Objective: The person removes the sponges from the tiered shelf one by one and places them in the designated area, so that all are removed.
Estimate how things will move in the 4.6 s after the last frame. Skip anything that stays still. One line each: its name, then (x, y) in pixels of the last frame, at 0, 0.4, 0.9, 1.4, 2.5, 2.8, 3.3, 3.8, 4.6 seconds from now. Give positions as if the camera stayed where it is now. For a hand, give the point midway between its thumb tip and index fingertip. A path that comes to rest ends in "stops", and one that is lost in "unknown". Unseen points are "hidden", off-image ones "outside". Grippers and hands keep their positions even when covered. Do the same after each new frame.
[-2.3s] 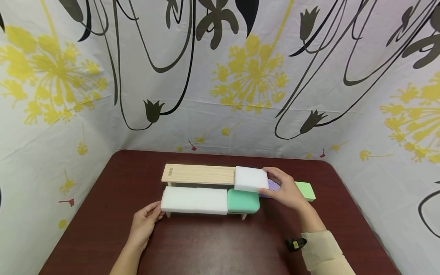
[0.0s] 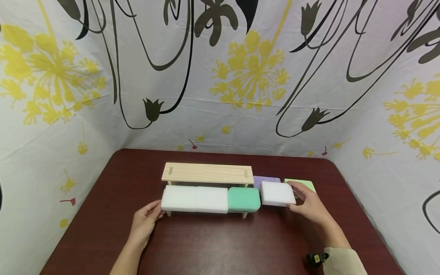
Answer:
white sponge: (278, 193) (277, 197) (276, 202) (274, 204) (267, 205) stops
right hand: (290, 194) (288, 198) (285, 203) (285, 200) (276, 193) (272, 193) (265, 195) (261, 197) (256, 199)

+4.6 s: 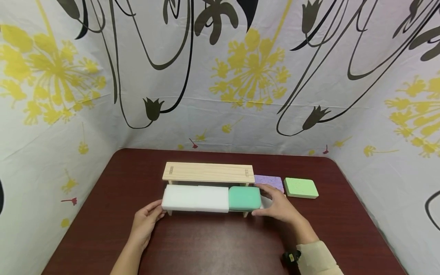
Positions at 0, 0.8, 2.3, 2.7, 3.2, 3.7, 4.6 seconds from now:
teal green sponge: (245, 198) (251, 198) (268, 199) (273, 201) (280, 200) (286, 201) (298, 202)
right hand: (257, 198) (263, 198) (280, 198) (285, 199) (292, 199) (297, 200) (310, 201)

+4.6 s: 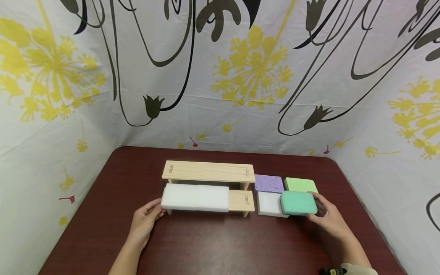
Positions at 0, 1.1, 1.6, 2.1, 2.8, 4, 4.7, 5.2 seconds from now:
teal green sponge: (298, 202) (309, 204) (310, 205) (309, 205) stops
right hand: (311, 202) (321, 203) (322, 205) (321, 206) (323, 205) (310, 197) (300, 195) (292, 195)

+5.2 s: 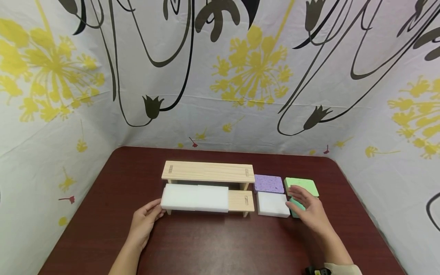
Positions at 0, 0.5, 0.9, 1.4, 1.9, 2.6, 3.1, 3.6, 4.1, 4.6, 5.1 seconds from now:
right hand: (292, 195) (286, 196) (280, 196) (274, 197) (269, 198) (261, 197) (255, 196) (249, 196) (244, 197) (239, 198) (234, 199)

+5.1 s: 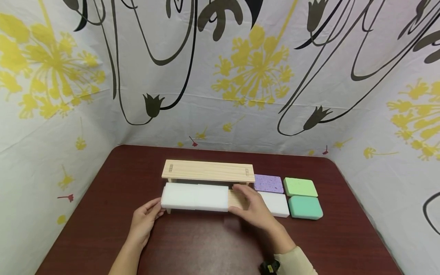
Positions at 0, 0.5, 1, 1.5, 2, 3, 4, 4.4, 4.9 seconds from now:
white sponge: (212, 198) (212, 198) (212, 198) (212, 198) (213, 197) (221, 200) (232, 201) (236, 202) (242, 203)
right hand: (234, 198) (230, 198) (227, 197) (225, 197) (225, 198) (233, 201) (244, 202) (248, 204) (254, 205)

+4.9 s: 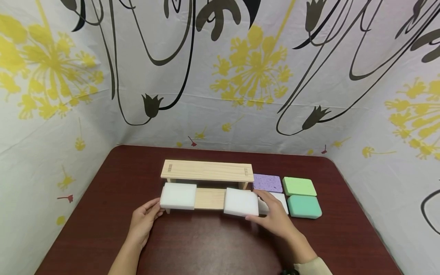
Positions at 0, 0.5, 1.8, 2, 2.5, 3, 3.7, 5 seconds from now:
white sponge: (241, 202) (246, 203) (260, 206) (262, 206) (267, 207) (272, 208) (275, 216) (277, 226)
right hand: (253, 204) (259, 204) (272, 208) (275, 208) (280, 209) (284, 210) (287, 217) (289, 227)

